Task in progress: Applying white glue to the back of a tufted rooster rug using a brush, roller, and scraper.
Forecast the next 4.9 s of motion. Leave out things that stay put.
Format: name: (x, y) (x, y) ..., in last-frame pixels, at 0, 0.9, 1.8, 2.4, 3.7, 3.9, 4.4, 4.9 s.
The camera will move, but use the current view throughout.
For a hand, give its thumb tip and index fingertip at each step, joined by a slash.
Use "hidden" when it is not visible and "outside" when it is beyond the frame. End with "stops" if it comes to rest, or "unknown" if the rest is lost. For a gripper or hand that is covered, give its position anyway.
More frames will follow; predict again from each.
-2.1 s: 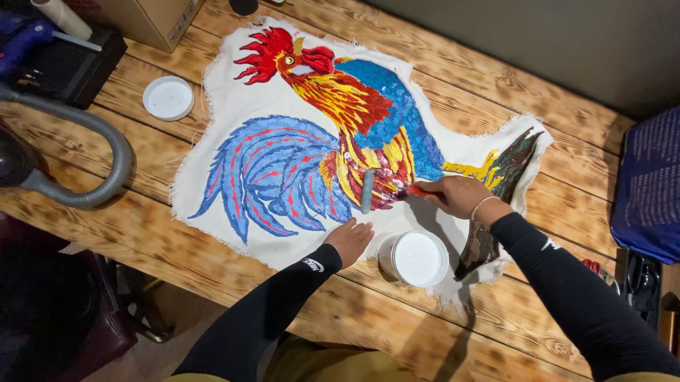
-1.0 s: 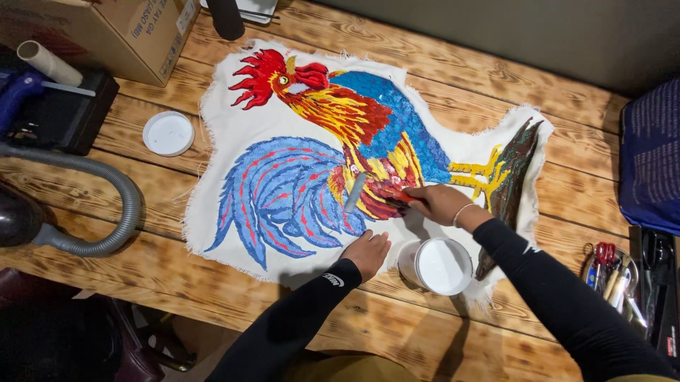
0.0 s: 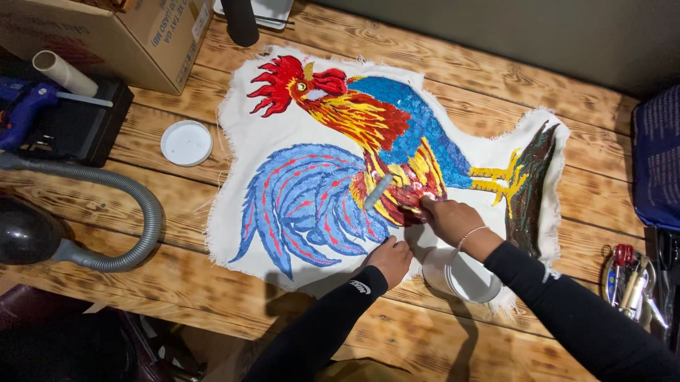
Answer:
small paint roller with red handle: (415, 198) (440, 210) (554, 298) (555, 285) (398, 193) (396, 189) (393, 188) (411, 194)
left hand: (402, 264)/(404, 253) (401, 266)/(408, 249) (410, 283)/(401, 277) (401, 276)/(394, 269) (373, 275)/(364, 273) (374, 274)/(366, 272) (377, 270)/(372, 264) (376, 272)/(376, 268)
right hand: (424, 213)/(424, 208) (454, 220)/(448, 212) (580, 316)/(568, 295) (589, 301)/(562, 294) (416, 205)/(410, 190) (411, 200)/(406, 186) (409, 200)/(404, 185) (430, 208)/(421, 189)

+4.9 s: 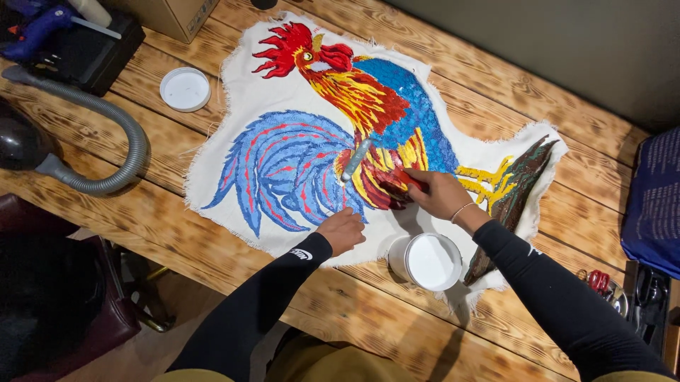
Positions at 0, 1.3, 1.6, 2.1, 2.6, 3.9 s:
small paint roller with red handle: (394, 173) (466, 181) (466, 181) (452, 190) (459, 187) (445, 180)
left hand: (351, 248)/(352, 243) (370, 242)/(378, 234) stops
right hand: (410, 189)/(406, 170) (479, 200)/(479, 181) (477, 201)/(478, 181) (469, 211)/(459, 188) (468, 207)/(471, 190) (458, 196)/(455, 184)

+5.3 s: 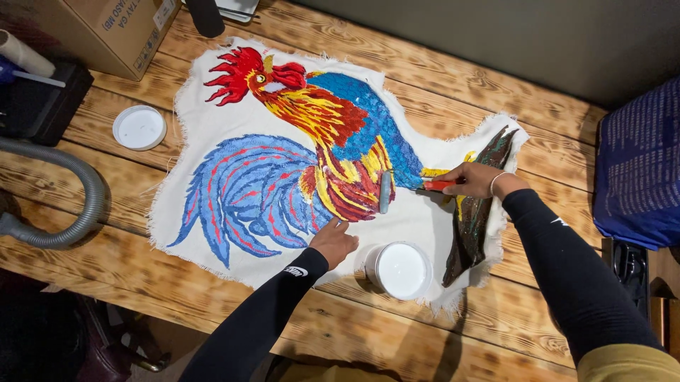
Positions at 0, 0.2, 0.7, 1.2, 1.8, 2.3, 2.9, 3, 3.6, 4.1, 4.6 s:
small paint roller with red handle: (423, 186) (400, 186) (413, 186) (408, 200) (415, 206) (411, 206) (389, 200) (406, 200) (410, 197) (398, 197) (361, 185)
right hand: (441, 193)/(431, 182) (424, 191)/(412, 181) (431, 193)/(418, 180) (429, 210)/(420, 195) (436, 219)/(426, 202) (430, 218)/(425, 204) (406, 209)/(398, 197) (424, 207)/(416, 194) (431, 204)/(424, 193) (415, 205)/(407, 193) (378, 186)/(375, 192)

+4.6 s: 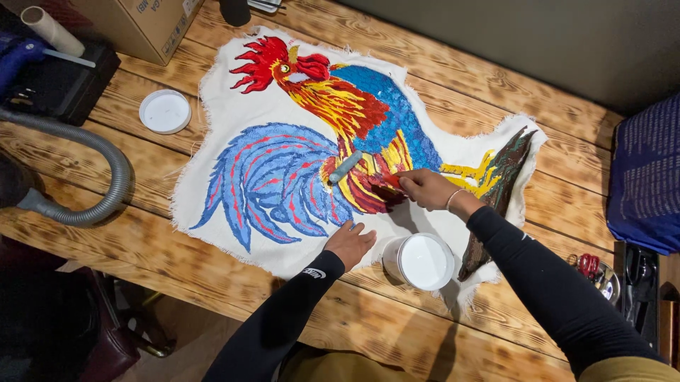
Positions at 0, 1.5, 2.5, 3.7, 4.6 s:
small paint roller with red handle: (382, 178) (364, 207) (342, 214) (339, 225) (342, 205)
left hand: (356, 250)/(373, 236) (354, 252)/(356, 251) (321, 253)/(311, 204) (323, 255)/(305, 193) (322, 254)/(304, 194)
right hand: (400, 180)/(396, 187) (356, 210)/(371, 210) (338, 225)/(332, 237) (335, 235)/(328, 247) (340, 217)/(331, 229)

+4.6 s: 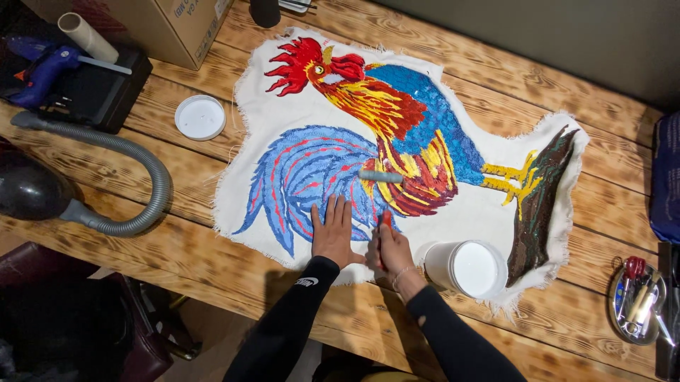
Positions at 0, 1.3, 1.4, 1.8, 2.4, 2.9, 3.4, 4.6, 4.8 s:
small paint roller with red handle: (386, 211) (389, 200) (391, 206) (392, 226) (405, 260) (400, 249) (402, 270) (400, 248) (402, 270)
right hand: (383, 224)/(375, 236) (387, 214)/(380, 228) (389, 221)/(381, 235) (391, 244)/(383, 258) (404, 277)/(398, 290) (398, 267)/(391, 282) (398, 284)/(392, 298) (397, 270)/(393, 279) (398, 284)/(394, 292)

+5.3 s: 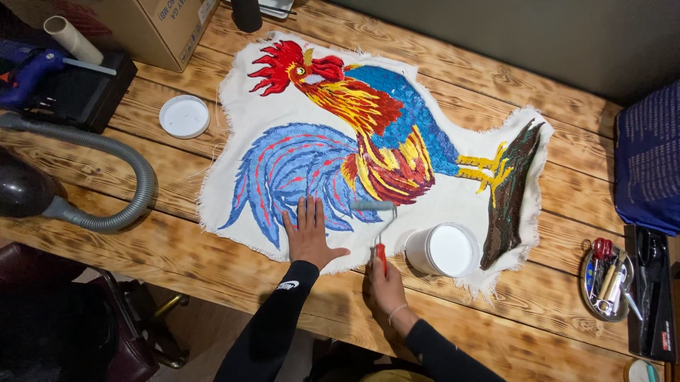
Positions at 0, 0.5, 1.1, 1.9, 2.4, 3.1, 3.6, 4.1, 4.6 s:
small paint roller with red handle: (379, 243) (376, 225) (375, 220) (368, 231) (385, 225) (383, 220) (386, 215) (384, 210) (454, 208)
left hand: (350, 254)/(316, 199) (351, 254)/(313, 201) (351, 254)/(306, 209) (348, 265)/(300, 228) (341, 250)/(307, 215) (340, 266)/(320, 230) (318, 257)/(287, 228) (314, 259)/(283, 231) (315, 249)/(286, 220)
right hand: (375, 259)/(368, 271) (376, 240)/(368, 254) (376, 236)/(372, 250) (369, 244)/(371, 263) (385, 238)/(384, 258) (384, 235)/(382, 255) (388, 229)/(387, 250) (385, 225)/(384, 244) (454, 229)/(448, 242)

